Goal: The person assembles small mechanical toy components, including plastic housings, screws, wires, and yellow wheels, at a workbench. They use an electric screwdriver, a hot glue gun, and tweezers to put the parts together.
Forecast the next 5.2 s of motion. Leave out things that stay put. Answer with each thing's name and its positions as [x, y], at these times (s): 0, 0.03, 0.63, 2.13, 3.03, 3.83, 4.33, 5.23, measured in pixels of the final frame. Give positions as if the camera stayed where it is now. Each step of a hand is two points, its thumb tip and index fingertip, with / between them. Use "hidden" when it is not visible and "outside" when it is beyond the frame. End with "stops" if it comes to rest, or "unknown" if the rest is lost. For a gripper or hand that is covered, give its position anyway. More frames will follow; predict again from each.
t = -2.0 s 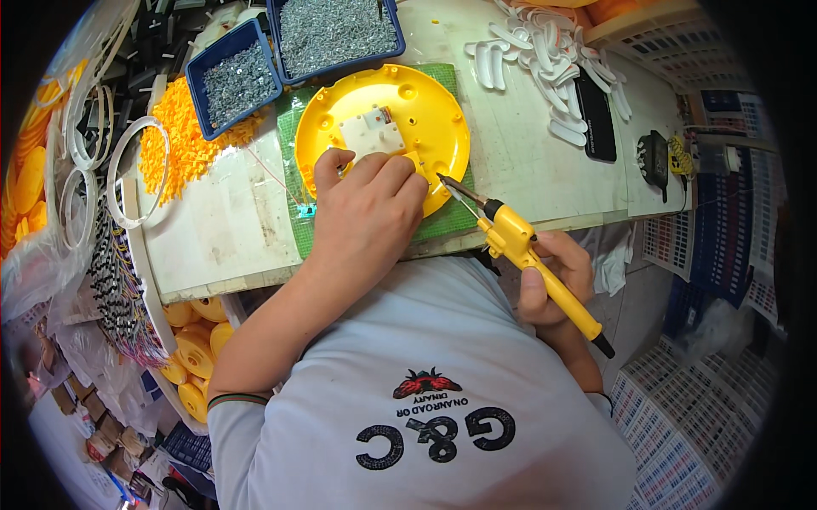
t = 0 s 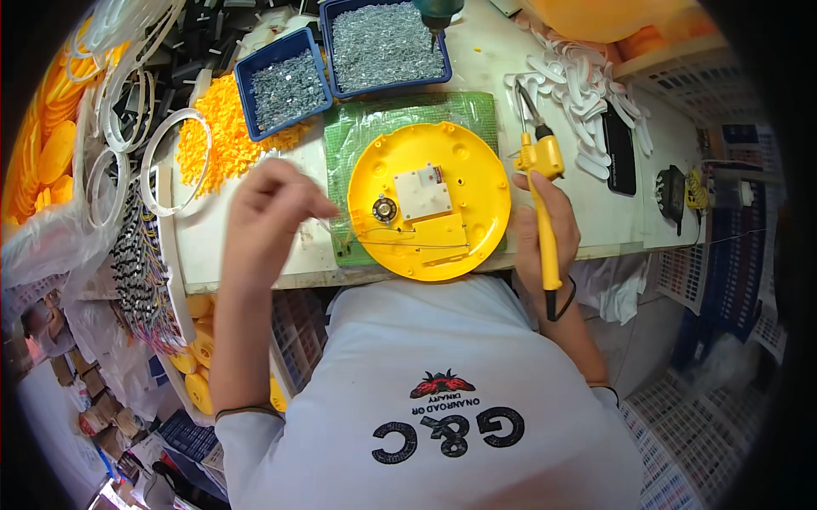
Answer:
yellow soldering iron: [543, 191] [547, 192] [554, 190] [536, 225] [570, 194] [556, 194] [554, 195] [715, 285]
left hand: [310, 196]/[310, 195] [340, 197]/[339, 195] [462, 215]/[457, 209] [419, 176]/[405, 176] [422, 177]/[410, 177] [424, 186]/[416, 184] [425, 186]/[415, 187] [397, 179]/[395, 170]
right hand: [515, 206]/[528, 174] [520, 206]/[532, 174] [485, 210]/[515, 174] [525, 239]/[527, 208] [575, 205]/[566, 181] [560, 209]/[547, 190] [556, 210]/[544, 190] [713, 284]/[714, 275]

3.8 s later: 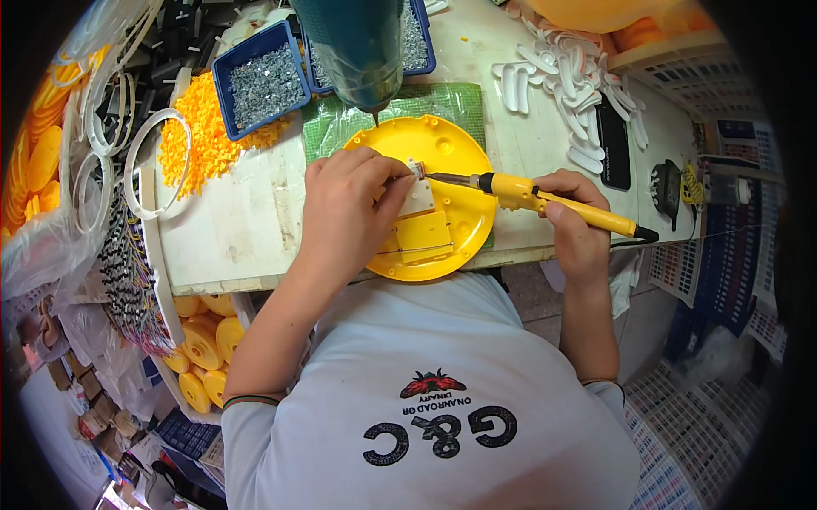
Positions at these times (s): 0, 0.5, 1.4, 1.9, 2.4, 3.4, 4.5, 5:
yellow soldering iron: [543, 199] [541, 199] [706, 283] [702, 238] stops
yellow round base housing with electronics: [416, 198] [416, 198] [416, 198] [416, 198] [389, 193] [423, 186] [401, 188] [406, 185]
left hand: [406, 183]/[398, 181] [407, 183]/[396, 184] [378, 176]/[375, 167] [293, 233]/[288, 207] [216, 204]/[214, 199] [277, 170]/[272, 169] [334, 208]/[327, 186] [335, 211]/[333, 193]
right hand: [550, 207]/[536, 186] [545, 208]/[533, 187] [708, 281]/[709, 273] [633, 208]/[632, 206] [349, 249]/[323, 242] [376, 176]/[363, 162] [358, 213]/[343, 193] [361, 217]/[347, 194]

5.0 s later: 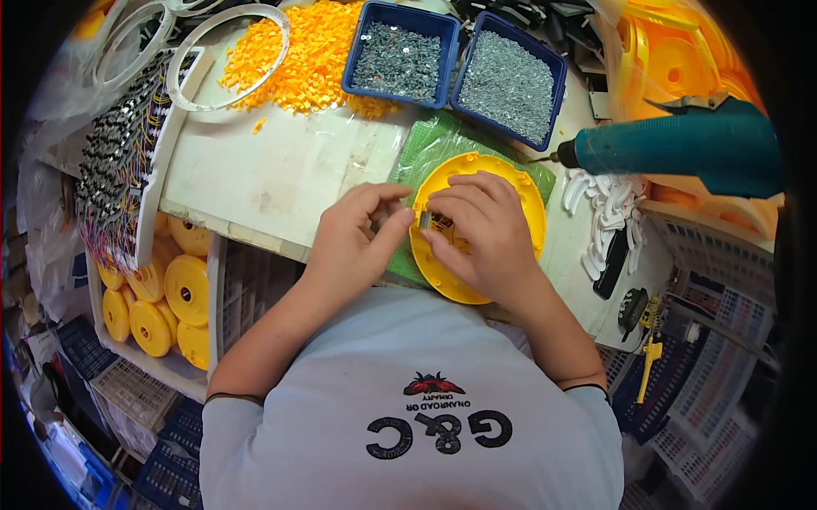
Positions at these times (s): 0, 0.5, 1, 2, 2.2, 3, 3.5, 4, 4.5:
small white curved plastic piece: hidden hidden hidden hidden hidden [599, 215] [490, 157] [488, 159] hidden
left hand: [407, 217]/[408, 197] [415, 205]/[413, 187] [415, 207]/[404, 205] [411, 205]/[411, 192] [413, 202]/[424, 175] [422, 243]/[443, 192] [423, 243]/[443, 194] [411, 244]/[429, 197] [410, 229]/[426, 186]
right hand: [431, 235]/[436, 211] [428, 225]/[436, 202] [431, 229]/[437, 201] [426, 226]/[437, 197] [495, 227]/[512, 188] [586, 208]/[589, 209] [512, 172]/[510, 163] [652, 92]/[657, 94] [697, 44]/[696, 42]

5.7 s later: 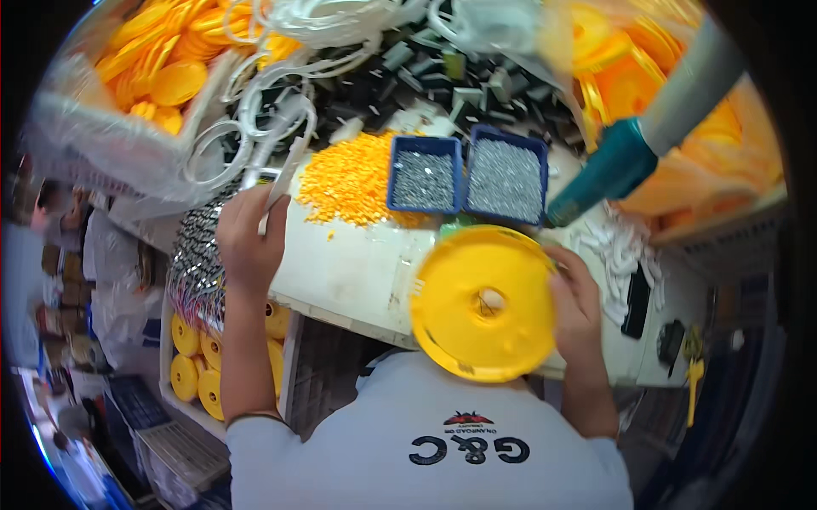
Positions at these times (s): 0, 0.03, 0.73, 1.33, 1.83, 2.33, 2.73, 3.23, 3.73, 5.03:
yellow round base housing with electronics: hidden hidden [521, 333] [521, 333] [521, 333] [521, 333] [521, 333] [521, 333] hidden [497, 305]
yellow round cover with center hole: [486, 303] [469, 297] [451, 277] [454, 271] [445, 281] [477, 293] [461, 249] [448, 255] [517, 291] [507, 296]
white plastic ring: [283, 182] [291, 185] [446, 270] [446, 287] [467, 305] [481, 300] [463, 251] [447, 253] [519, 292] hidden
left hand: [289, 203]/[290, 196] [290, 208]/[291, 199] [371, 300]/[349, 241] [382, 253]/[414, 233] [347, 255]/[400, 238] [370, 304]/[425, 250] [386, 239]/[398, 225] [371, 225]/[394, 213] [448, 252]/[467, 246] [455, 287]/[459, 269]
right hand: [563, 280]/[554, 250] [537, 271]/[526, 239] [519, 246]/[514, 214] [511, 269]/[522, 260] [533, 263]/[538, 259] [538, 261]/[541, 255] [525, 301]/[509, 270] [513, 311]/[501, 277] [539, 298]/[521, 270] [509, 312]/[515, 290]

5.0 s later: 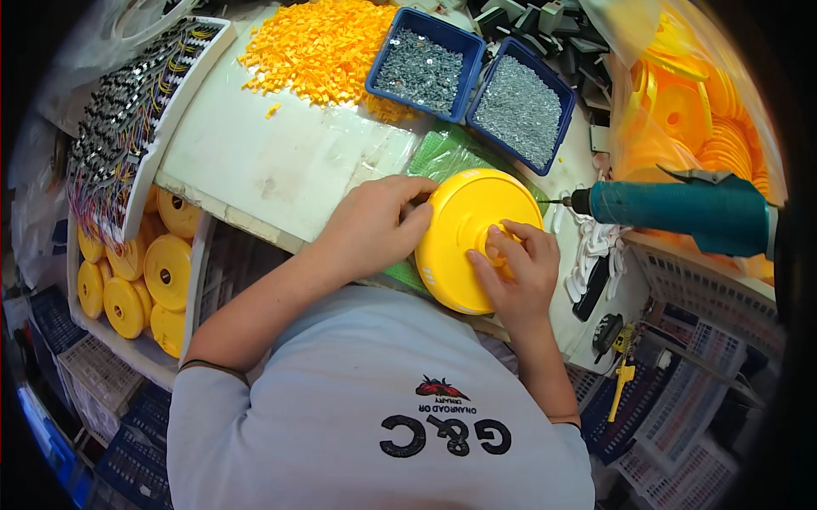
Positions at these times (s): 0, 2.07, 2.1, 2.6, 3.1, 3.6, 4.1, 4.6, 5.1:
yellow round base housing with electronics: [475, 250] [467, 223] stops
left hand: [426, 212]/[433, 190] [504, 109]/[508, 103] [505, 105]/[510, 100] [482, 133]/[490, 121] [427, 234]/[432, 224] [487, 124]/[498, 111] [502, 115]/[497, 103] [463, 150]/[456, 144] [441, 160]/[462, 152]
right hand: [478, 257]/[493, 236] [548, 186]/[545, 174] [546, 194]/[544, 180] [505, 231]/[510, 224] [531, 161]/[537, 151] [535, 130]/[540, 125] [537, 190]/[537, 183] [531, 205]/[528, 201] [516, 125]/[524, 122]

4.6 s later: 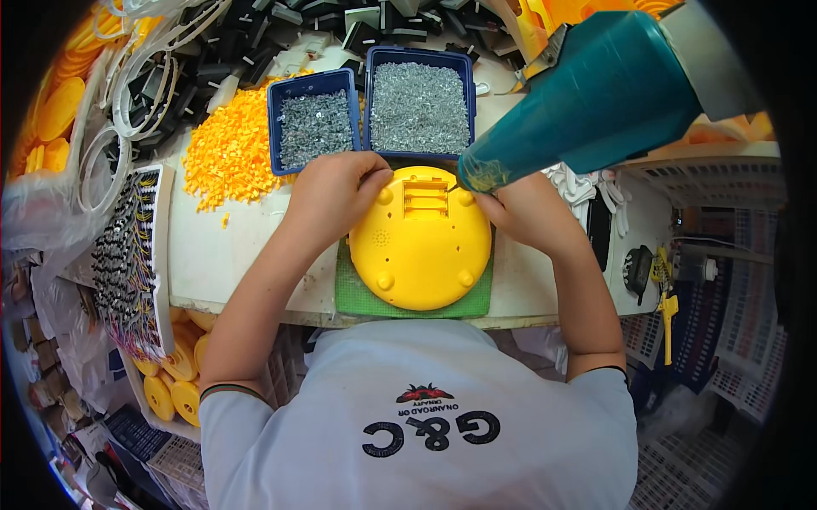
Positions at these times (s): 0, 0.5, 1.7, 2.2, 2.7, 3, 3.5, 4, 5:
teal electric screwdriver: [587, 102] [587, 102] [587, 102] [587, 102] [587, 102] [587, 102] [587, 102] [587, 102] [571, 199]
left hand: [384, 175]/[380, 171] [370, 194]/[385, 177] [339, 189]/[337, 182] [353, 225]/[353, 218] [394, 130]/[401, 109] [405, 115]/[395, 106] [389, 145]/[386, 135] [373, 296]/[378, 289] [437, 208]/[411, 160]
right hand: [476, 190]/[476, 186] [433, 118]/[438, 111] [493, 245]/[495, 236] [446, 118]/[451, 108] [461, 117]/[462, 107] [507, 250]/[505, 239] [458, 301]/[464, 293] [539, 173]/[536, 136] [617, 235]/[516, 170]

